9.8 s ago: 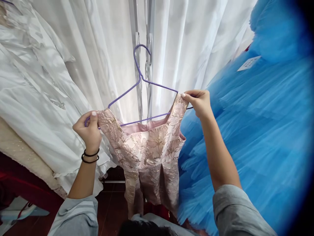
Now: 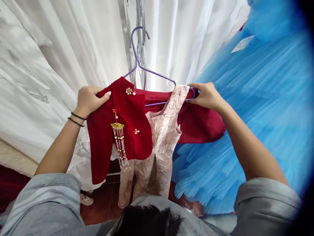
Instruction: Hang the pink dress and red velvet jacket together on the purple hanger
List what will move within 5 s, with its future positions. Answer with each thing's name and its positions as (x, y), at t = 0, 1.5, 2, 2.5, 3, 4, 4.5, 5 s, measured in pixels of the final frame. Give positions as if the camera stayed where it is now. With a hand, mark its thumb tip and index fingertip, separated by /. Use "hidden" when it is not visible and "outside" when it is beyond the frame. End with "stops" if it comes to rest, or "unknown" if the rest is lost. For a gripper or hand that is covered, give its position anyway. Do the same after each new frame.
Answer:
red velvet jacket: (135, 121) (147, 120) (162, 112) (148, 115) (145, 116) (144, 114) (146, 118) (146, 122)
left hand: (110, 94)/(99, 100) (137, 96)/(138, 95) (144, 94)/(146, 94) (117, 103)/(113, 89) (113, 101)/(111, 101) (93, 101)/(96, 105) (142, 103)/(133, 105) (142, 92)/(139, 98)
right hand: (185, 104)/(183, 94) (154, 101)/(164, 77) (142, 107)/(144, 84) unknown

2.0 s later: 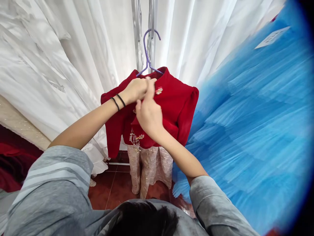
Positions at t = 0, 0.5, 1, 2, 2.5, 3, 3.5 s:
red velvet jacket: (164, 108) (151, 111) (149, 112) (147, 109) (148, 113) (147, 117) (151, 105)
left hand: (149, 89)/(151, 89) (121, 95)/(119, 82) (119, 94)/(117, 93) (100, 92)/(103, 96) (145, 98)/(137, 99) (147, 87)/(144, 92) (141, 108)/(137, 102)

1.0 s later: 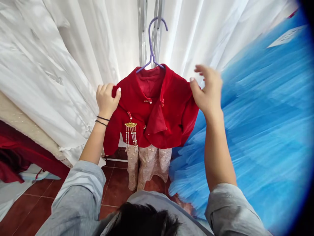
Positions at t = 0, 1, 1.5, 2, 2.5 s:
red velvet jacket: (150, 110) (149, 107) (149, 112) (148, 116) (152, 104)
left hand: (119, 90)/(117, 89) (99, 87)/(103, 92) (146, 96)/(138, 97) (150, 84)/(146, 90) (142, 106)/(138, 100)
right hand: (193, 85)/(192, 75) (139, 114)/(143, 114) (155, 110)/(160, 116) (143, 90)/(149, 101) (142, 115)/(139, 106)

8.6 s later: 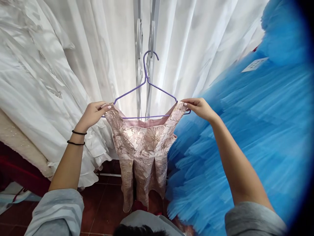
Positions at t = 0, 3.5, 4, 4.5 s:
pink brocade dress: (144, 151) (138, 186) (130, 160) (141, 155)
left hand: (111, 104)/(108, 108) (112, 174)/(111, 175) (92, 118)/(88, 115) (112, 106)/(108, 104)
right hand: (182, 104)/(179, 102) (159, 160)/(159, 155) (158, 136)/(160, 131) (181, 134)/(182, 129)

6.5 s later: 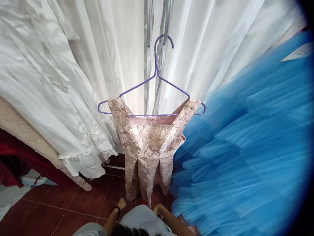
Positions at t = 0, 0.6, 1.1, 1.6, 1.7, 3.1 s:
red velvet jacket: hidden (146, 189) (165, 173) (171, 190) (172, 188) (210, 156)

